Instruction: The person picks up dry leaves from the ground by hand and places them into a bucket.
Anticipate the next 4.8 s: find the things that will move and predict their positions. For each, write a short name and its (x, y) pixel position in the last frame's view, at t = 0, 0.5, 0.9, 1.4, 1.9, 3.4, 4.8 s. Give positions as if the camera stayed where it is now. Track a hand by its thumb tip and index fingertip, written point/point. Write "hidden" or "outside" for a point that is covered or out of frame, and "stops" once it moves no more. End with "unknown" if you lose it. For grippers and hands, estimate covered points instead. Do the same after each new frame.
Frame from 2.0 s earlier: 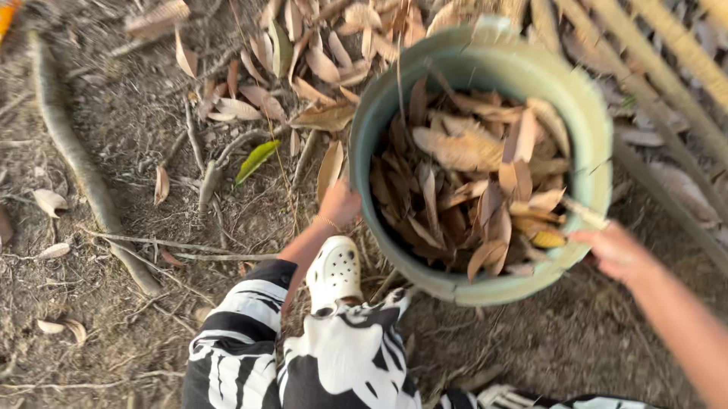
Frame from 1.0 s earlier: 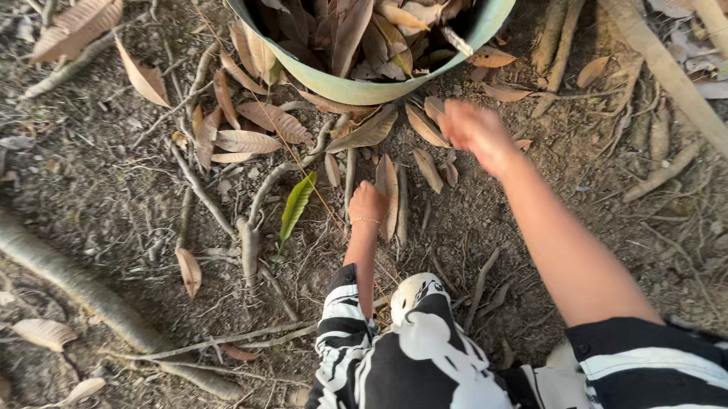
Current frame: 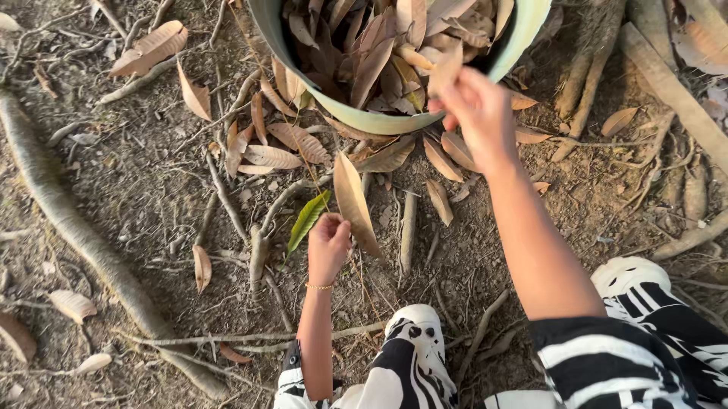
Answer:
long tan leaf: (355, 204) (337, 78) (331, 77) stops
narrow brown leaf: (439, 201) (439, 201) (437, 200) (405, 179) (383, 68) stops
bright green leaf: (307, 220) (307, 220) (307, 220) (311, 210) (308, 209) (334, 60) (334, 60)
large olive leaf: (387, 156) (387, 156) (387, 156) (387, 156) (387, 156) (362, 156) (339, 5)
pointed orange-tan leaf: (441, 160) (441, 160) (441, 160) (441, 160) (441, 160) (441, 160) (413, 187)
left hand: (348, 223)/(347, 225) (319, 80)/(322, 82) (332, 133)/(335, 138) (299, 226)/(292, 212) (296, 224)/(294, 223) (355, 217)/(349, 207) (355, 203)/(354, 203)
right hand: (443, 87)/(436, 85) (460, 172)/(454, 172) (442, 220)/(458, 216) (418, 206)/(422, 203) (396, 146)/(388, 149) (375, 186)/(367, 174) (444, 201)/(437, 199)

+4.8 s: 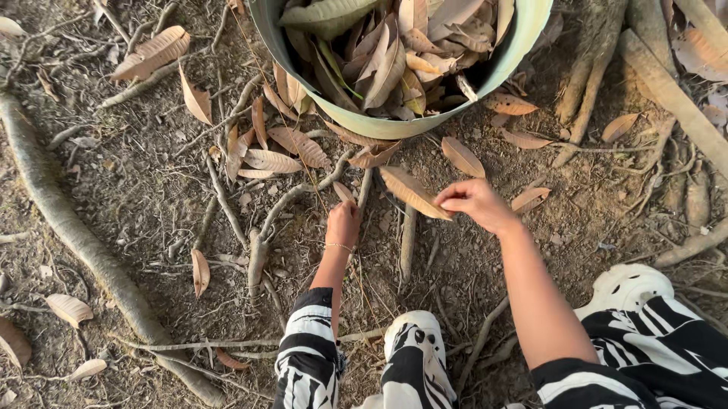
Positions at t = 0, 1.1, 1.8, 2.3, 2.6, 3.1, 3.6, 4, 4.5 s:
pointed orange-tan leaf: (413, 192) (402, 44) stops
oval tan leaf: (463, 157) (459, 157) (454, 159) (391, 127) (351, 56) (335, 78) stops
broad ribbed brown leaf: (375, 153) (375, 153) (380, 158) (341, 175) (320, 166) (332, 42) (326, 23) stops
slim orange-brown leaf: (530, 199) (530, 199) (530, 199) (530, 199) (530, 199) (530, 199) (520, 199) (513, 203) (476, 151)
left hand: (355, 208)/(354, 207) (321, 101)/(321, 91) (358, 174)/(365, 166) (321, 208)/(324, 199) (307, 208)/(310, 197) (342, 118)/(340, 96) (416, 158)/(428, 151) (410, 190)/(416, 181) (368, 182)/(372, 173)
right hand: (444, 206)/(437, 204) (471, 188)/(473, 180) (466, 183)/(465, 177) (425, 159)/(414, 155) (377, 112)/(376, 80) (430, 193)/(424, 180) (531, 198)/(533, 194) (522, 200)/(524, 195) (510, 143)/(512, 134)

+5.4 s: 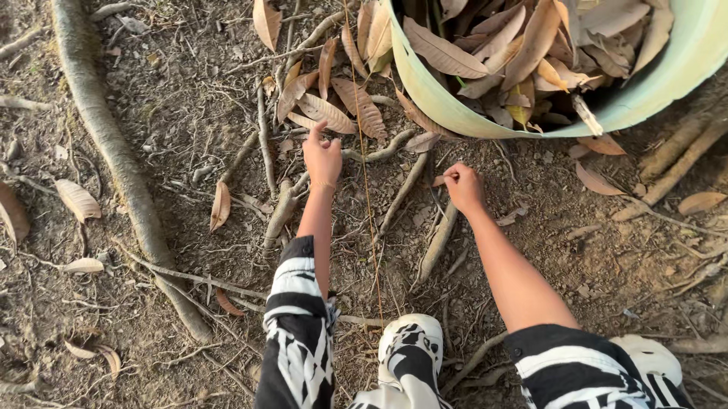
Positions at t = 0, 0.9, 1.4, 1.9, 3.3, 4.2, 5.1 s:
green plastic bucket: (552, 48) (552, 48) outside outside stops
tiny reddish leaf: (440, 181) (565, 86) hidden hidden hidden hidden hidden
thin dark leaf: hidden (464, 123) (441, 104) hidden hidden hidden hidden
wide pale ribbed leaf: hidden hidden hidden (557, 75) (545, 75) outside outside
curled yellowish leaf: hidden hidden hidden (478, 128) (478, 128) (456, 107) hidden
broad beige leaf: hidden hidden hidden hidden (636, 69) (636, 69) (601, 93)
left hand: (334, 142)/(323, 123) (435, 77)/(451, 63) (472, 126)/(467, 112) (463, 94)/(471, 73) (463, 136)/(468, 118) (442, 134)/(451, 116) (516, 57)/(526, 51)
right hand: (445, 179)/(448, 174) (572, 118)/(584, 93) (627, 59)/(621, 57) (594, 81)/(589, 61) (572, 96)/(570, 74) outside (617, 69)/(623, 50)

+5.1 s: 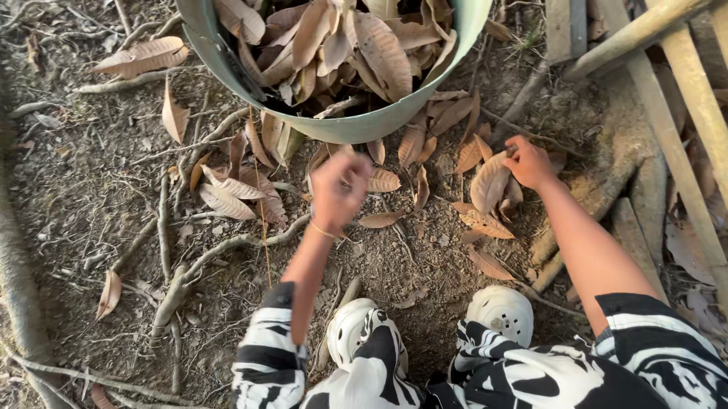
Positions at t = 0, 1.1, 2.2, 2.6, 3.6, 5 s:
slender brown leaf: (380, 219) (335, 54) hidden hidden hidden hidden
broad beige leaf: (490, 182) hidden outside stops
ribbed orange-brown leaf: (381, 181) (381, 181) (381, 181) (381, 181) (380, 212) (256, 49)
narrow orange leaf: (483, 148) (483, 148) (465, 99) (377, 35) stops
speckled orange leaf: (487, 224) (487, 224) (487, 224) (487, 224) (419, 26) (407, 19)
oval orange-brown leaf: (468, 157) (468, 157) (468, 157) (468, 157) (468, 157) (524, 57)
left hand: (360, 173)/(365, 169) (371, 93)/(362, 79) (360, 182)/(360, 170) (359, 183)/(360, 167) (351, 198)/(364, 184) (358, 141)/(368, 125)
right hand: (503, 160)/(508, 142) (487, 114)/(481, 113) (482, 121)/(483, 125) (463, 101)/(463, 109) (457, 43)/(449, 56) (534, 99)/(537, 99)

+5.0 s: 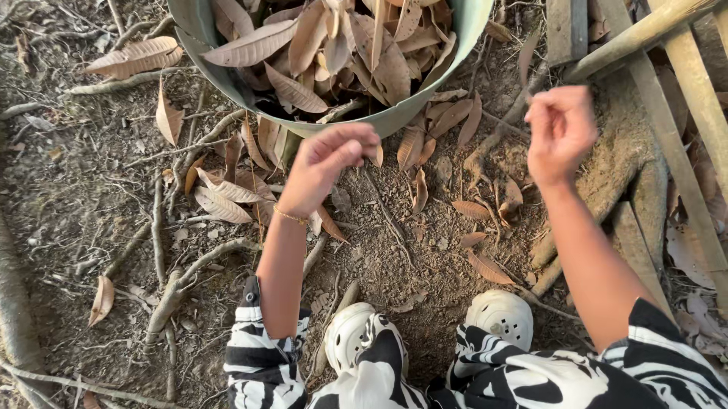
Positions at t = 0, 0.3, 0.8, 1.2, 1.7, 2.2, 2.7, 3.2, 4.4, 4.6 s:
oval orange-brown leaf: (528, 59) (442, 23) (428, 52) (428, 52) (428, 52) hidden hidden hidden hidden hidden
smooth tan leaf: (409, 148) (409, 148) (411, 151) (406, 177) (434, 129) hidden hidden hidden hidden hidden
slim dull brown leaf: (470, 119) (470, 119) (473, 112) (531, 51) hidden hidden hidden hidden hidden hidden
small curled brown leaf: (420, 191) (420, 191) (420, 191) (420, 191) (420, 191) (420, 191) (421, 189) (425, 189) (411, 87) (411, 87)
crumpled brown leaf: (512, 195) (512, 195) (512, 195) (512, 195) (512, 195) (512, 195) (512, 195) (512, 195) (497, 65) hidden
left hand: (357, 145)/(367, 129) (404, 181)/(405, 169) (405, 179)/(407, 186) (392, 220)/(399, 217) (389, 199)/(399, 185) (335, 109)/(305, 69) (419, 224)/(428, 213) (419, 218)/(422, 209) (458, 227)/(469, 222) (457, 256)/(468, 245)
right hand: (538, 102)/(540, 102) (450, 60)/(452, 54) (448, 148)/(453, 127) (504, 98)/(519, 68) (534, 31)/(523, 20) (470, 188)/(466, 184) (473, 206)/(478, 207) (482, 45)/(473, 47) (515, 59)/(534, 84) (481, 47)/(486, 67)

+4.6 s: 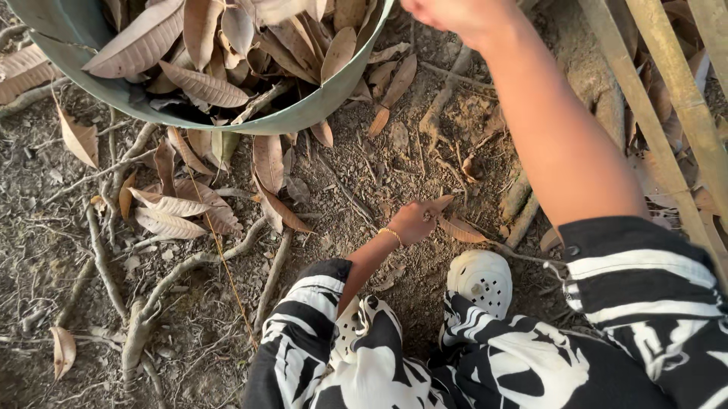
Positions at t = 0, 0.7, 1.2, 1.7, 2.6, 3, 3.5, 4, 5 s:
small brown leaf: (440, 203) (378, 21) hidden hidden hidden hidden hidden hidden hidden
curled pinkish brown leaf: (504, 115) (504, 113) (512, 39) (428, 41) (295, 44) hidden hidden hidden hidden
pointed ribbed orange leaf: (462, 229) (462, 229) (462, 229) (462, 230) (444, 198) (399, 139) (146, 18) hidden hidden
small curled leaf scrap: (469, 167) (469, 167) (469, 167) (469, 167) (456, 71) hidden hidden hidden hidden
dull brown leaf: (399, 81) (399, 81) (399, 81) (399, 81) (399, 81) (399, 81) (395, 91) (391, 99) (398, 127)
left hand: (429, 223)/(438, 209) (372, 88)/(372, 56) (413, 158)/(419, 147) (422, 231)/(446, 232) (408, 221)/(429, 211) (376, 194)/(385, 174) (238, 84)/(222, 51) (245, 176)/(235, 158) (274, 182)/(258, 177)
right hand: outside/(417, 16) (514, 114)/(526, 120) (530, 26)/(540, 42) unknown

